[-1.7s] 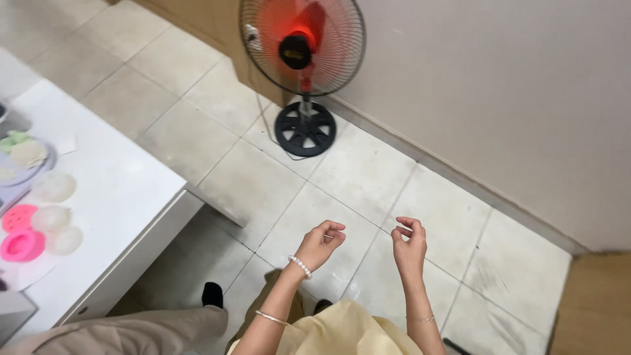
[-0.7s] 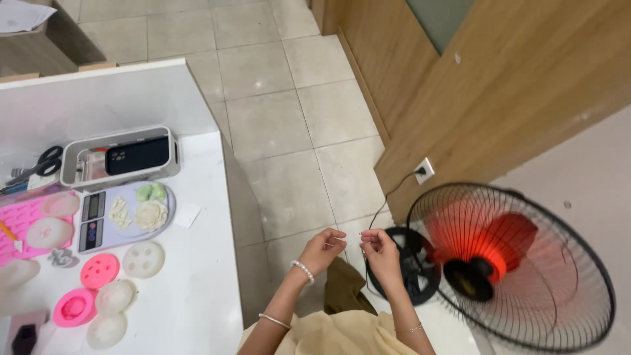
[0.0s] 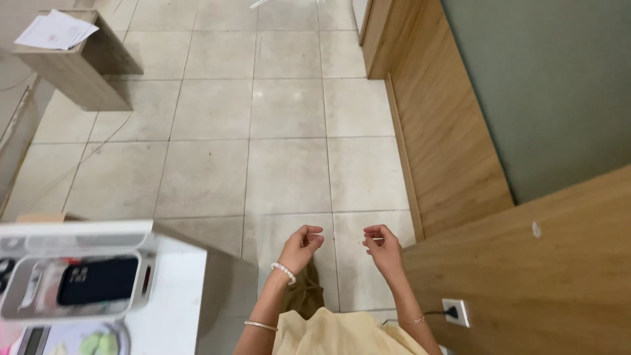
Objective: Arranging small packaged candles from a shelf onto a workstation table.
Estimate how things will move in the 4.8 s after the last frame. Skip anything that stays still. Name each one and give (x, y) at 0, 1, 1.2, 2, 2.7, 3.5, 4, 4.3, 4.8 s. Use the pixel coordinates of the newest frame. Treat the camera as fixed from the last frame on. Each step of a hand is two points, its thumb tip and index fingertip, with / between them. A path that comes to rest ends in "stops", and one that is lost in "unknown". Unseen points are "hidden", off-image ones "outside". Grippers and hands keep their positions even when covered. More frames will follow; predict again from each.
left hand: (320, 238)/(320, 230) outside outside outside outside outside outside outside outside
right hand: (368, 237)/(366, 231) outside outside outside outside outside outside outside outside

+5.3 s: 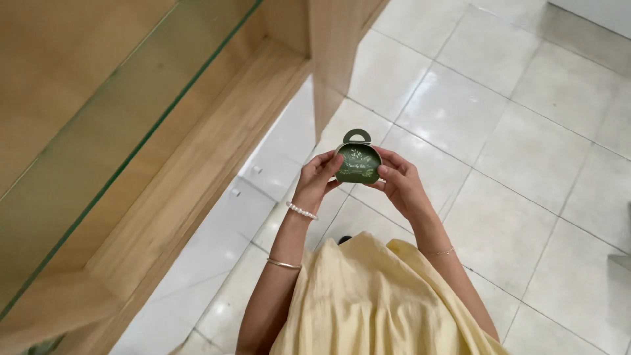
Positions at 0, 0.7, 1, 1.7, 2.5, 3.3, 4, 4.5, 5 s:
green and white candle gift box: (357, 161) outside outside outside outside outside outside outside outside
left hand: (339, 156)/(340, 154) (458, 32)/(450, 52) outside outside outside outside outside outside outside
right hand: (381, 164)/(371, 148) (489, 58)/(479, 58) outside/(508, 0) outside outside outside outside outside outside

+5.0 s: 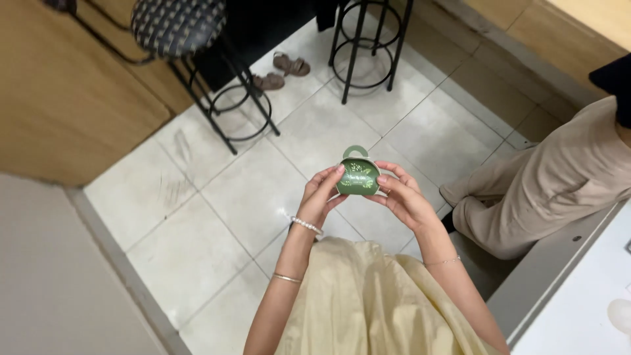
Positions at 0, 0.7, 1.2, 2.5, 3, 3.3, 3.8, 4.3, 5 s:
green and white candle gift box: (357, 176) (433, 46) outside outside outside stops
left hand: (338, 167)/(341, 166) (421, 31)/(424, 47) outside outside outside outside outside outside outside
right hand: (382, 177)/(376, 163) (451, 58)/(451, 58) outside outside outside outside outside outside outside

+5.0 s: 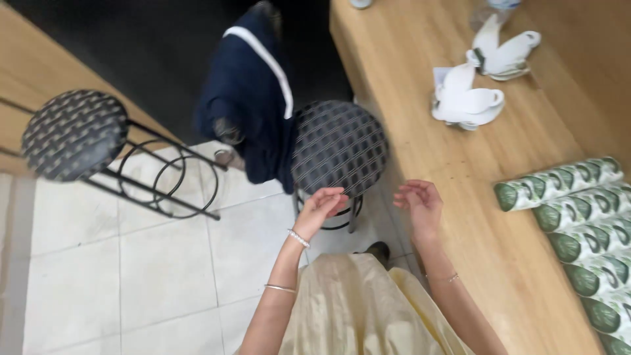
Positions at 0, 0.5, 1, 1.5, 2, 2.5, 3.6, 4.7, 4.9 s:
left hand: (336, 195)/(342, 191) (165, 336)/(171, 321) outside outside outside outside unknown
right hand: (409, 191)/(409, 182) (231, 259)/(228, 257) outside outside outside outside unknown

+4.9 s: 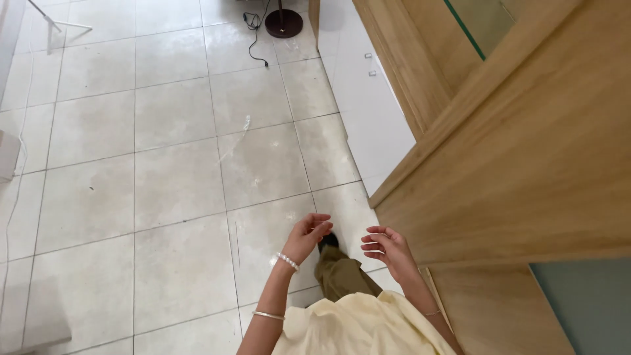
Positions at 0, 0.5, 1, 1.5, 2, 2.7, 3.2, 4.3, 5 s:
green and white candle gift box: hidden hidden outside outside outside outside outside (288, 5) (318, 161)
left hand: (324, 223)/(327, 218) (288, 98)/(290, 98) outside/(275, 4) outside outside outside outside outside/(303, 18) (334, 150)/(334, 171)
right hand: (374, 234)/(370, 231) (342, 79)/(339, 80) (323, 8)/(321, 9) outside outside outside outside outside/(287, 5) (300, 157)/(312, 167)

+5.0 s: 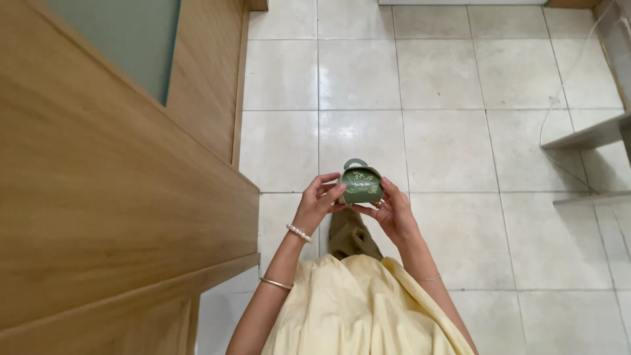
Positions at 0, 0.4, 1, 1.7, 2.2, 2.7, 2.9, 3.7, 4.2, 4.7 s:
green and white candle gift box: (360, 184) (372, 42) outside outside outside outside outside outside outside outside
left hand: (341, 186)/(341, 177) (355, 36)/(350, 44) outside outside outside outside outside outside outside outside
right hand: (386, 179)/(368, 177) (397, 23)/(379, 38) outside outside outside outside outside outside outside outside

